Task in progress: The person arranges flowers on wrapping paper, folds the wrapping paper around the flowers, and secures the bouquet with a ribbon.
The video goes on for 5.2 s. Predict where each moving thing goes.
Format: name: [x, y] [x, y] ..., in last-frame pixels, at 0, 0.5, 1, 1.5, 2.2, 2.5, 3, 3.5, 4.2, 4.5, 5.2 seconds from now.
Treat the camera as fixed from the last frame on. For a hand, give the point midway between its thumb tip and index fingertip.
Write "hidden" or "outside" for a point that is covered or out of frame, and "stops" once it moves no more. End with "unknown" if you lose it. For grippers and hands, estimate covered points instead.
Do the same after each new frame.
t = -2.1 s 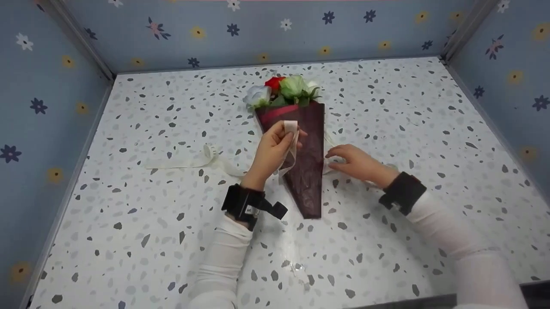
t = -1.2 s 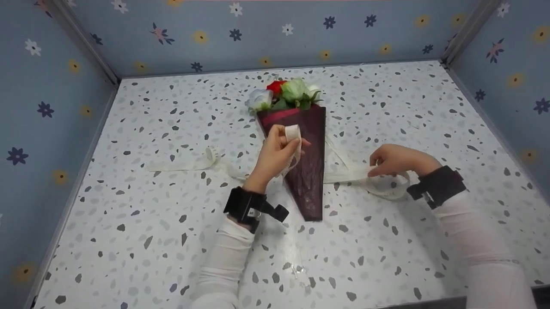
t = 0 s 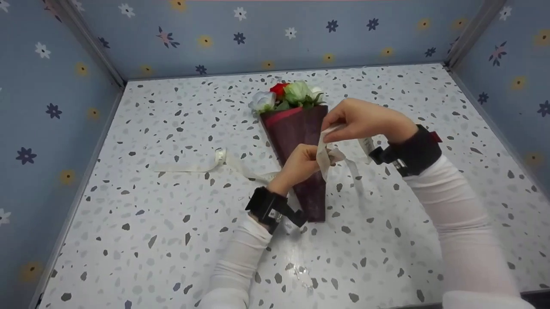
cream ribbon: [324, 163] [324, 159] [320, 151] [320, 153] [318, 151] [319, 151] [326, 155] [321, 157] [318, 163] [319, 161] [317, 154]
left hand: [328, 156] [326, 160] [325, 159] [323, 160] [321, 153] [321, 153] [323, 157] [316, 154] [308, 144] [303, 148] [321, 171]
right hand: [319, 137] [311, 115] [301, 111] [293, 113] [321, 111] [323, 131] [310, 147] [301, 148] [305, 139] [307, 134] [311, 130]

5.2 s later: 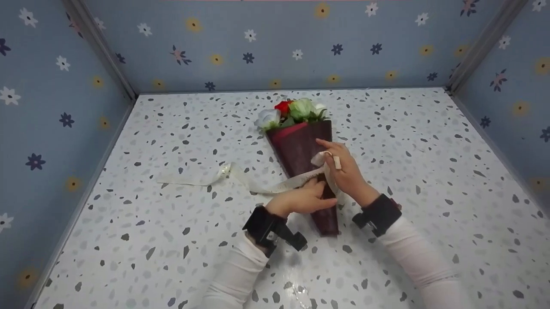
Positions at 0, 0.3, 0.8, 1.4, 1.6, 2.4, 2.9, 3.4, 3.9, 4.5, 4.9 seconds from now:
cream ribbon: [320, 171] [319, 168] [318, 167] [320, 173] [317, 170] [310, 169] [303, 174] [306, 176] [307, 175] [307, 172] [318, 170]
left hand: [324, 188] [324, 182] [325, 179] [311, 168] [302, 157] [269, 141] [264, 141] [270, 145] [272, 145] [270, 145] [264, 143]
right hand: [314, 147] [316, 153] [319, 155] [320, 155] [319, 155] [321, 160] [333, 162] [317, 173] [320, 172] [328, 171] [344, 153]

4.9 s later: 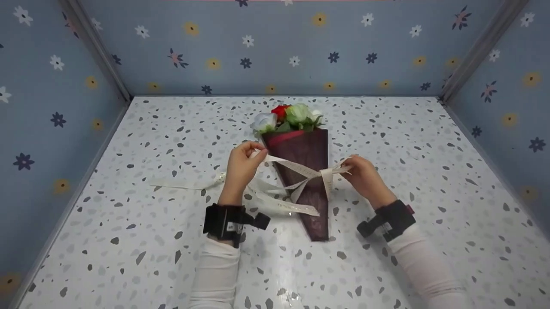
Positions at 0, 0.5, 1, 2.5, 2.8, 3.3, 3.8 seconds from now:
left hand: [259, 147] [256, 146] [245, 142] [226, 136] [224, 135] [225, 137] [237, 138]
right hand: [339, 159] [343, 166] [345, 163] [441, 143] [442, 151] [443, 150] [426, 146]

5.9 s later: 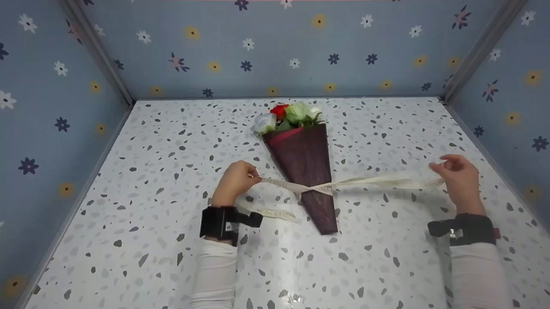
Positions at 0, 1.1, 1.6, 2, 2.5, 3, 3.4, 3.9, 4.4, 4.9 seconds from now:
left hand: [254, 176] [261, 170] [272, 159] [268, 164] [251, 164] [245, 168] [266, 173] [270, 187] [287, 172] [286, 159]
right hand: [424, 157] [359, 168] [325, 186] [339, 187] [350, 189] [351, 180] [359, 175] [348, 180] [345, 183] [357, 188]

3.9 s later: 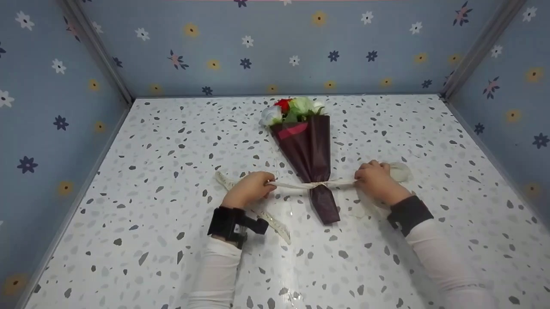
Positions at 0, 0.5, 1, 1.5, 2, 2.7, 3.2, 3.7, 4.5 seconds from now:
cream ribbon: [317, 185] [314, 184] [308, 185] [307, 184] [308, 184] [301, 179] [305, 178] [303, 180] [302, 175]
left hand: [270, 185] [287, 170] [286, 157] [287, 157] [289, 159] [291, 161] [292, 162] [291, 161] [285, 157]
right hand: [348, 178] [345, 181] [357, 185] [388, 152] [336, 130] [285, 158] [297, 153] [286, 160] [296, 164]

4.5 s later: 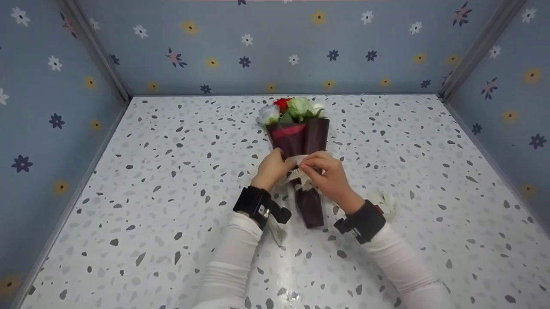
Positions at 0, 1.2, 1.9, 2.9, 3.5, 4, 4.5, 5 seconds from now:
cream ribbon: [301, 175] [303, 183] [302, 182] [302, 185] [301, 183] [300, 184] [308, 186] [309, 186]
left hand: [284, 156] [243, 124] [217, 159] [269, 160] [337, 227] [347, 219] [312, 162] [308, 161]
right hand: [295, 164] [308, 164] [309, 165] [306, 164] [311, 158] [308, 163] [310, 164] [313, 155]

